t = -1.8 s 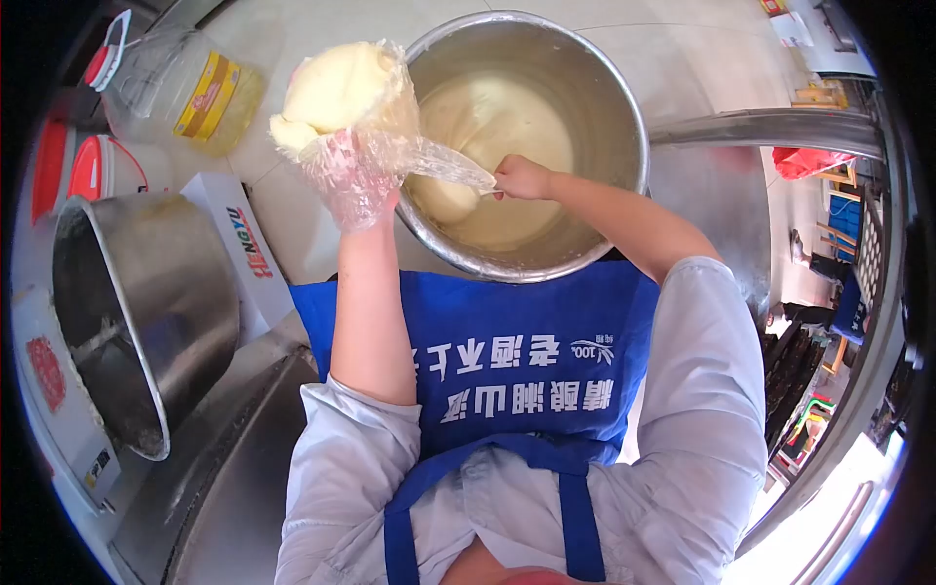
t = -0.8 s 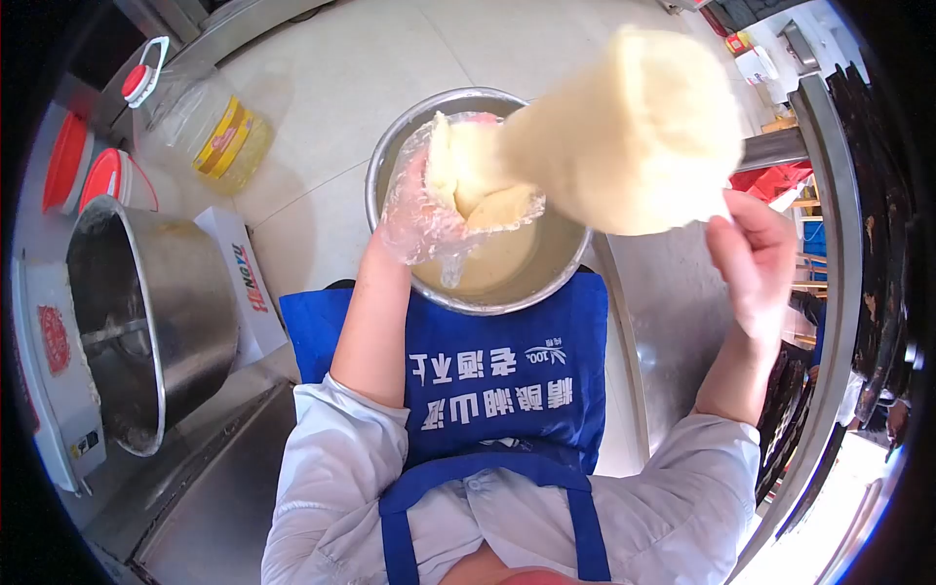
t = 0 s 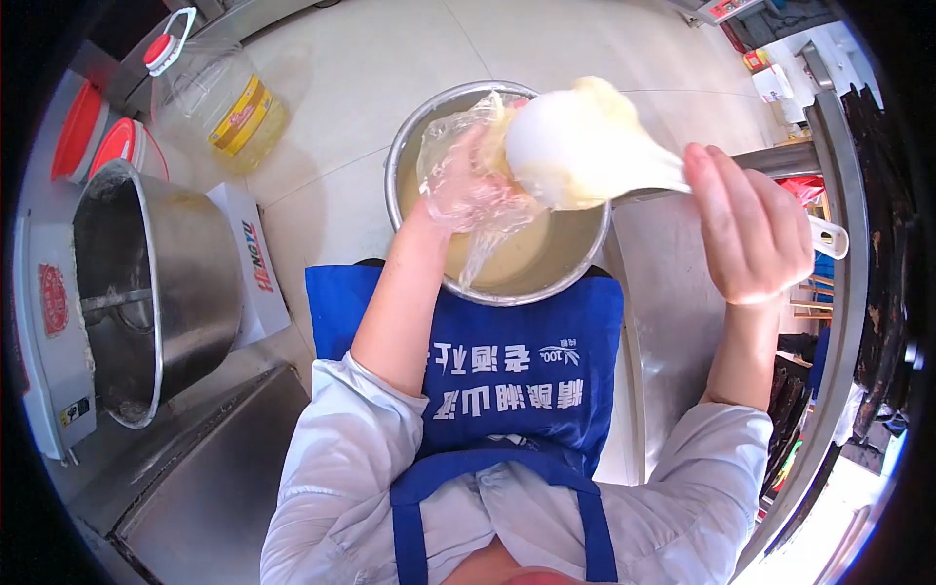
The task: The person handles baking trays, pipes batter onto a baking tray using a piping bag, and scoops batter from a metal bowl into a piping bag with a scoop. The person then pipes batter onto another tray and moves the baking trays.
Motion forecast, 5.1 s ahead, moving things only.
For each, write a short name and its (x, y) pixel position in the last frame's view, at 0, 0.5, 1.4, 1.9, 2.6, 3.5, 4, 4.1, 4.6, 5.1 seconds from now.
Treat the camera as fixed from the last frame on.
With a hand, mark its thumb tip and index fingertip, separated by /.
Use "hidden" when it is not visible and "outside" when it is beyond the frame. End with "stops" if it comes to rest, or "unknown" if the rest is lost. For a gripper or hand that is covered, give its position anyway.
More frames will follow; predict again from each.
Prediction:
clear plastic piping bag: (475, 175) (485, 209) (468, 176) outside hidden hidden hidden hidden hidden hidden
white plastic scoop: (592, 152) (548, 133) hidden hidden hidden hidden hidden hidden hidden hidden
left hand: (515, 184)/(519, 111) (407, 143)/(472, 122) (428, 129)/(491, 95) outside unknown
right hand: (709, 173)/(701, 144) (612, 146)/(612, 124) (517, 227)/(520, 227) (575, 37)/(488, 47) unknown

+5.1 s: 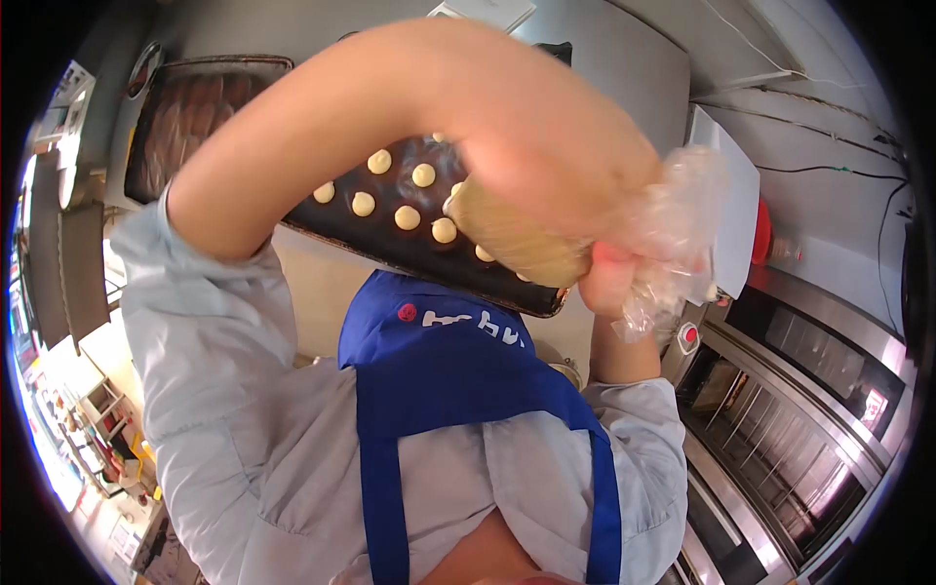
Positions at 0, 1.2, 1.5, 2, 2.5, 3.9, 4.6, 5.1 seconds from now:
clear plastic piping bag: (541, 246) (634, 232) (639, 220) (623, 217) (624, 214) (526, 158) (487, 134) (488, 123)
left hand: (614, 244)/(615, 211) (598, 173)/(613, 189) (608, 170)/(627, 185) (592, 176)/(612, 190) (592, 175)/(611, 188) (493, 131)/(522, 134) (452, 112)/(479, 111) (446, 99)/(475, 98)
right hand: (561, 247)/(580, 179) (714, 252)/(667, 235) (716, 240)/(677, 256) (681, 216)/(661, 240) (684, 209)/(663, 232) (575, 126)/(568, 162) (527, 96)/(525, 131) (565, 109)/(536, 124)

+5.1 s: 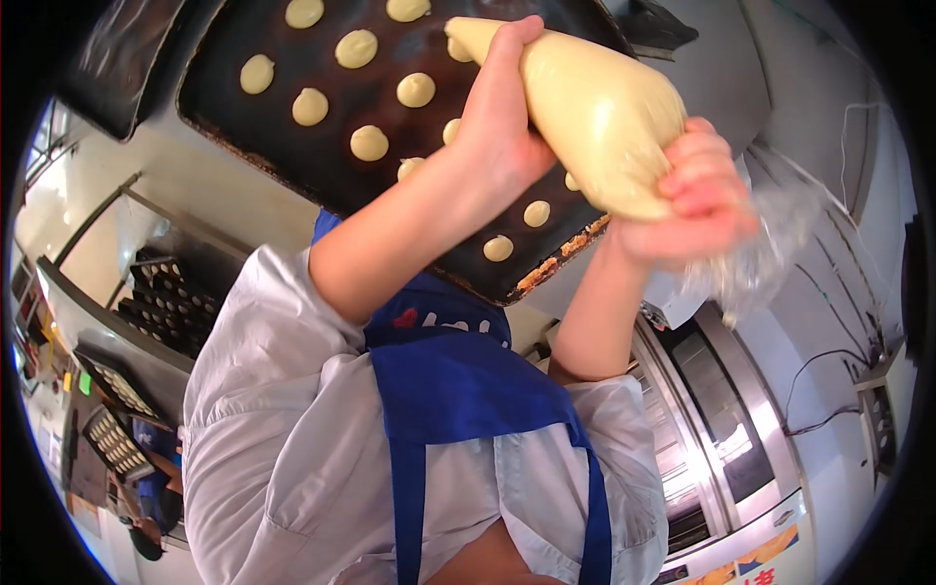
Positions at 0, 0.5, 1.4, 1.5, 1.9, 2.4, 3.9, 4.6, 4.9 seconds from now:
clear plastic piping bag: (603, 117) (703, 245) (684, 204) (678, 193) (686, 187) (657, 135) outside (158, 163) (78, 214)
left hand: (539, 20)/(582, 43) (696, 171)/(700, 192) (666, 131)/(676, 153) (655, 122)/(673, 148) (669, 115)/(681, 143) (622, 63)/(649, 93) outside (113, 85)/(179, 48) (79, 138)/(122, 110)
right hand: (750, 244)/(684, 193) (765, 318)/(731, 299) (761, 263)/(722, 260) (758, 247)/(715, 245) (767, 262)/(722, 244) (763, 181)/(714, 191) outside (260, 338)/(196, 168) (41, 320)/(60, 251)

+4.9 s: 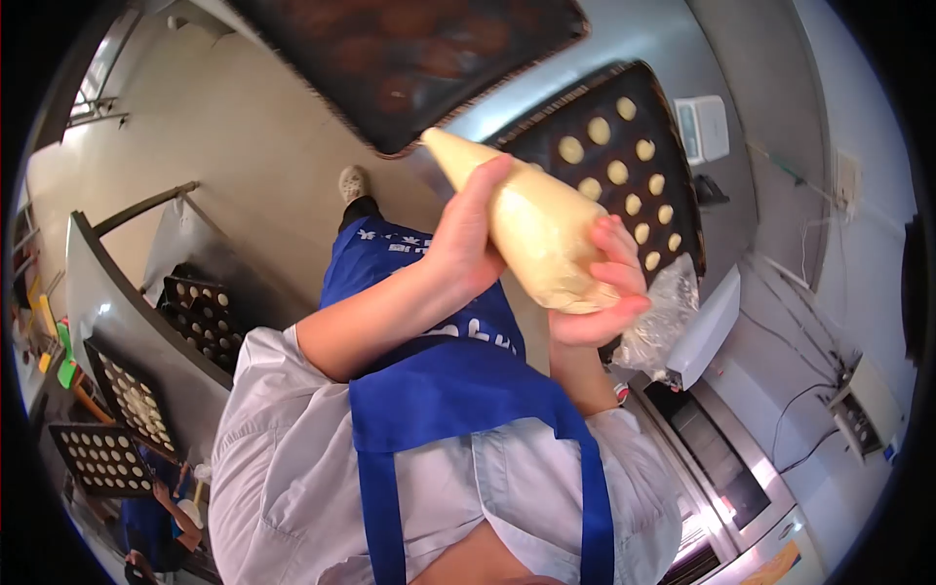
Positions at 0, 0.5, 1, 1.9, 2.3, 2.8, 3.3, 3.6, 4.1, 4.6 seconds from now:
clear plastic piping bag: (547, 234) (448, 120) (459, 103) (394, 19) outside outside outside outside outside outside
left hand: (498, 152)/(527, 164) (431, 73)/(465, 91) (434, 61)/(471, 76) (365, 3)/(411, 11) outside outside outside outside outside outside
right hand: (647, 304)/(591, 262) (536, 106)/(486, 142) (564, 92)/(503, 124) outside/(433, 10) outside outside outside unknown

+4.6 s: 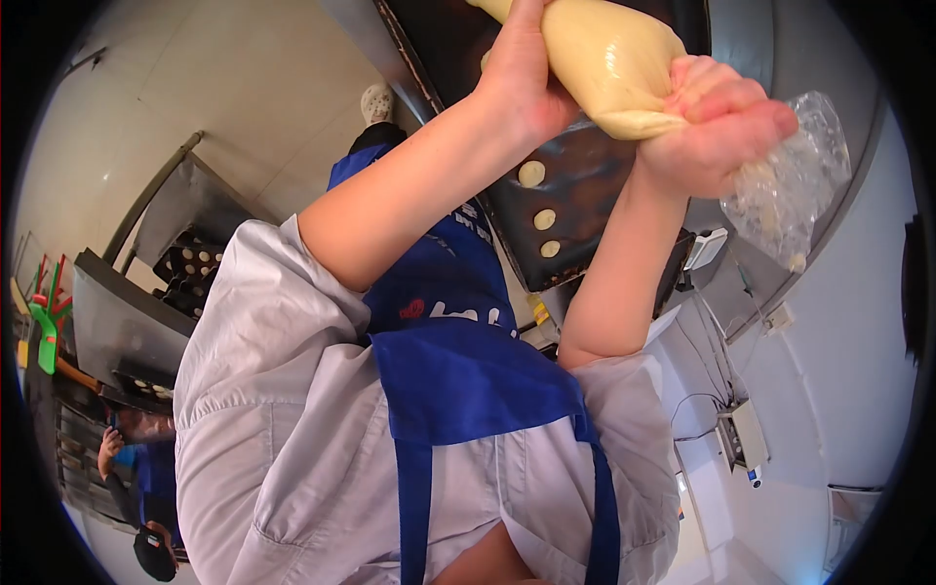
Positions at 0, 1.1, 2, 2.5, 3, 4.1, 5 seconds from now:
clear plastic piping bag: (614, 61) (653, 311) (657, 304) (658, 283) (687, 276) (702, 238) (720, 205)
left hand: outside/(620, 7) (659, 265)/(660, 278) (665, 260)/(663, 272) (661, 243)/(663, 260) (696, 238)/(689, 248) (711, 201)/(711, 225) (728, 165)/(730, 191)
right hand: (801, 132)/(710, 115) (691, 354)/(666, 349) (688, 356)/(664, 344) (698, 322)/(672, 313) (715, 327)/(695, 313) (745, 281)/(724, 269) (768, 259)/(743, 240)

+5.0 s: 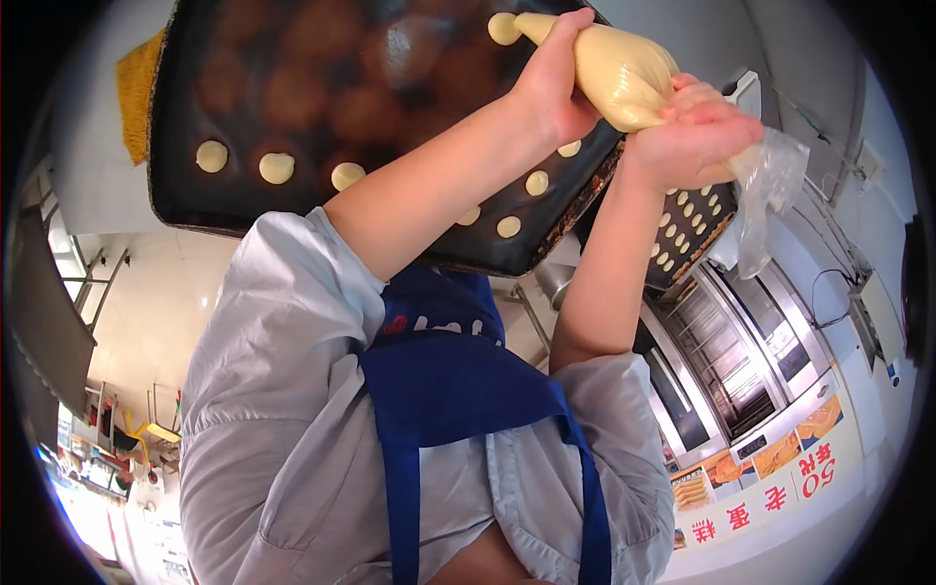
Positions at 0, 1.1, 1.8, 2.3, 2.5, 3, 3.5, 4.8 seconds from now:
clear plastic piping bag: (624, 76) outside outside outside outside outside (222, 40) (580, 242)
left hand: (596, 7)/(646, 38) outside outside outside outside outside (169, 36)/outside (563, 177)/(597, 190)
right hand: (763, 123)/(699, 110) outside outside unknown

